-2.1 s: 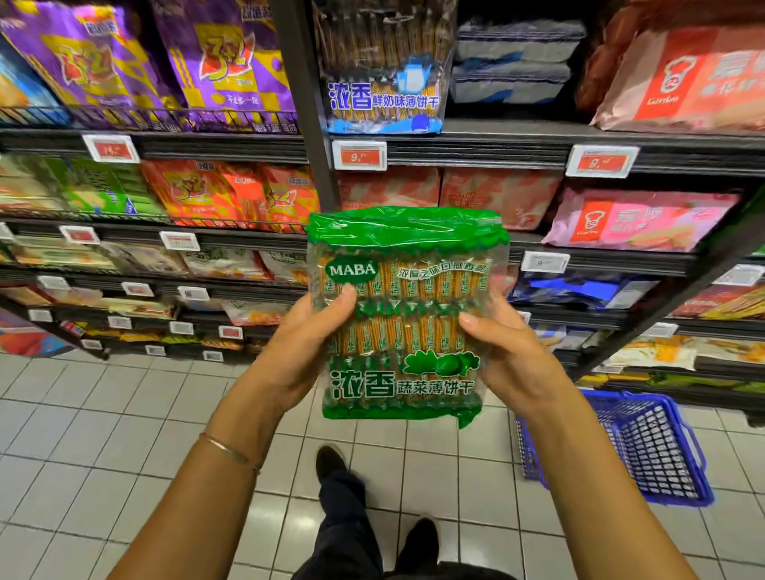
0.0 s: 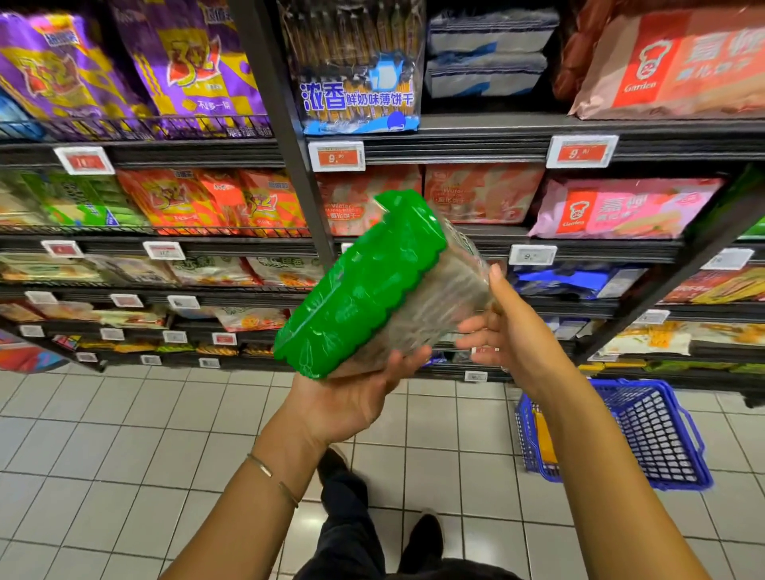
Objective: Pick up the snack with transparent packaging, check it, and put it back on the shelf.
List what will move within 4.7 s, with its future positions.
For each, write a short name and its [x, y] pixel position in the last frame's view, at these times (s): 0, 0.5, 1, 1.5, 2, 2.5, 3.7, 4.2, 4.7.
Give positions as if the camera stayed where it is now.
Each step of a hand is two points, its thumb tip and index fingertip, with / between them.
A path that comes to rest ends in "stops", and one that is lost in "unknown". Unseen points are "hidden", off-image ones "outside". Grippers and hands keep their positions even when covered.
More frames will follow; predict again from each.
transparent MABA cracker pack with green trim: [385, 289] [404, 312] [425, 337] [421, 92] outside outside outside outside outside

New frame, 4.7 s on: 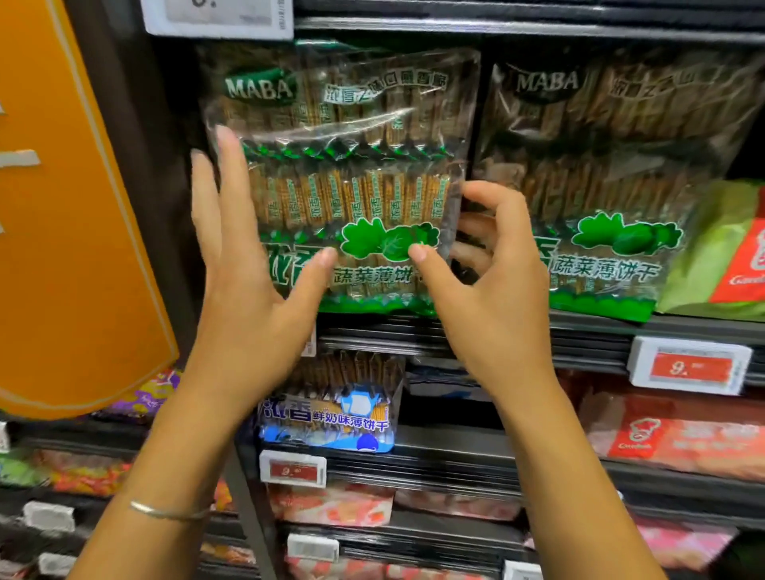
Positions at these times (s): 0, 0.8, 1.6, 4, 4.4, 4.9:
transparent MABA cracker pack with green trim: [344, 182] [353, 183] [320, 217] stops
transparent MABA cracker pack with green trim: [612, 185] [612, 185] [612, 185] outside outside outside
left hand: [328, 248]/[231, 141] [353, 200]/[265, 89] [417, 242]/[322, 138] outside outside outside
right hand: [418, 248]/[458, 193] [419, 241]/[465, 159] [529, 255]/[549, 199] outside outside outside

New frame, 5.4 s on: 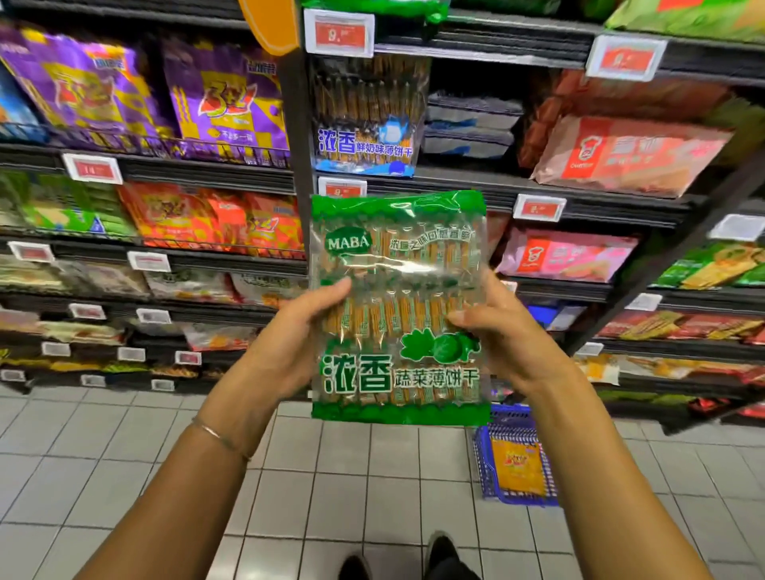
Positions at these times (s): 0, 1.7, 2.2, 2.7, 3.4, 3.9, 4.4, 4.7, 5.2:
transparent MABA cracker pack with green trim: [400, 309] [363, 388] [374, 414] [368, 398] [349, 376] [398, 348] [465, 340] [419, 340] [433, 329]
left hand: [352, 288]/[366, 299] [313, 366]/[341, 368] [359, 396]/[380, 401] [342, 400]/[360, 407] [301, 365]/[324, 363] [360, 334]/[342, 301] [409, 330]/[411, 286] [367, 332]/[384, 312] [330, 324]/[363, 315]
right hand: [448, 322]/[441, 259] [455, 331]/[439, 316] [428, 327]/[401, 309] [414, 351]/[413, 315] [441, 373]/[442, 370] [443, 311]/[435, 307] [447, 420]/[425, 401] [417, 345]/[389, 371] [473, 336]/[476, 302]

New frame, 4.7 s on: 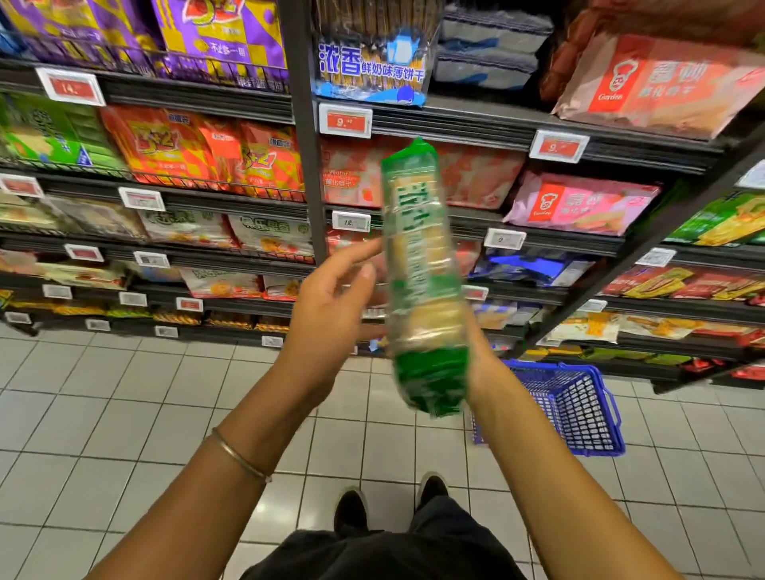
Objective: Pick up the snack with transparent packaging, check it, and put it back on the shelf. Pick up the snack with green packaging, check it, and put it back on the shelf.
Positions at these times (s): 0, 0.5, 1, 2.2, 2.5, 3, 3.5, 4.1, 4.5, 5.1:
transparent MABA cracker pack with green trim: [423, 277] [439, 262] [419, 253] outside outside outside outside outside outside outside
left hand: [370, 264]/[388, 243] [331, 255]/[366, 247] [336, 228]/[392, 256] outside outside outside outside outside outside outside
right hand: [421, 283]/[391, 309] [482, 270]/[487, 237] [474, 211]/[456, 198] outside outside outside outside outside outside outside

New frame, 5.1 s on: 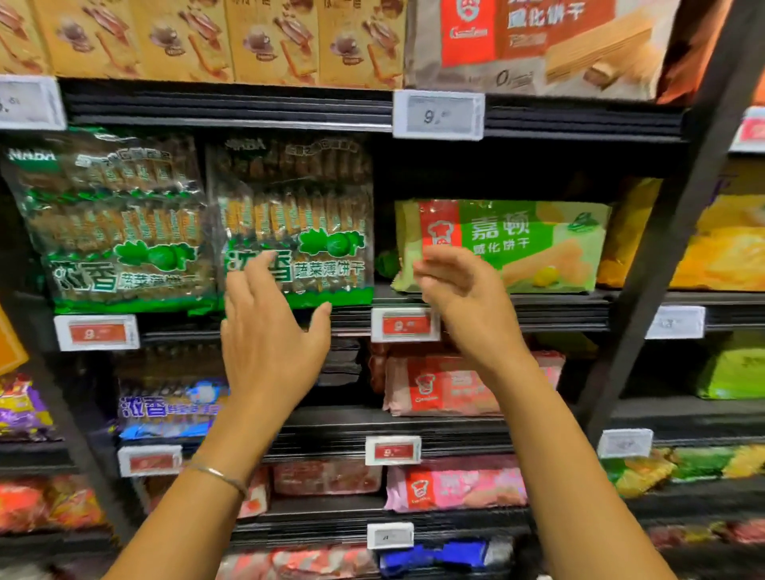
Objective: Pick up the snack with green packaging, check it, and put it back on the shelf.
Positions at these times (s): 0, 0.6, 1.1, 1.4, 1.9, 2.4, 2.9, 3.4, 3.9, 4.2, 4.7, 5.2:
green Garden lemon wafer pack: [502, 246] [506, 246] [495, 227] [469, 364] outside outside outside outside outside outside outside outside
left hand: [326, 304]/[274, 258] [425, 227]/[394, 239] [433, 229]/[402, 207] [377, 372]/[371, 358] outside outside outside outside outside outside outside outside
right hand: [424, 285]/[422, 255] [586, 237]/[598, 233] [611, 246]/[598, 233] [600, 361]/[590, 334] [532, 557]/[501, 552] outside outside outside outside outside outside outside

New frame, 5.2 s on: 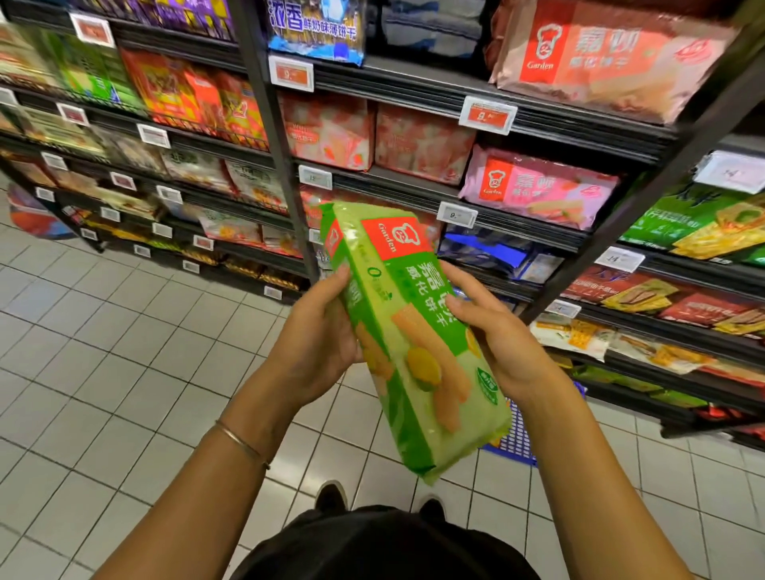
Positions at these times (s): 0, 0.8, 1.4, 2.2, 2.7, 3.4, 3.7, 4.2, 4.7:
green Garden lemon wafer pack: [412, 335] [427, 348] [397, 350] [401, 317] [416, 328] [384, 326] [359, 302] [385, 262] [436, 305]
left hand: [355, 272]/[388, 274] [389, 307]/[368, 285] [369, 320]/[365, 309] [383, 329]/[371, 291] [389, 323]/[376, 279] [332, 280]/[364, 302] [329, 265]/[335, 280] [309, 260]/[315, 243] [426, 369]/[416, 271]
right hand: [439, 305]/[429, 269] [435, 317]/[401, 321] [437, 301]/[398, 312] [426, 362]/[425, 318] [444, 324]/[430, 304] [425, 319]/[412, 316] [388, 353]/[401, 282] [480, 291]/[461, 280] [466, 349]/[451, 321]

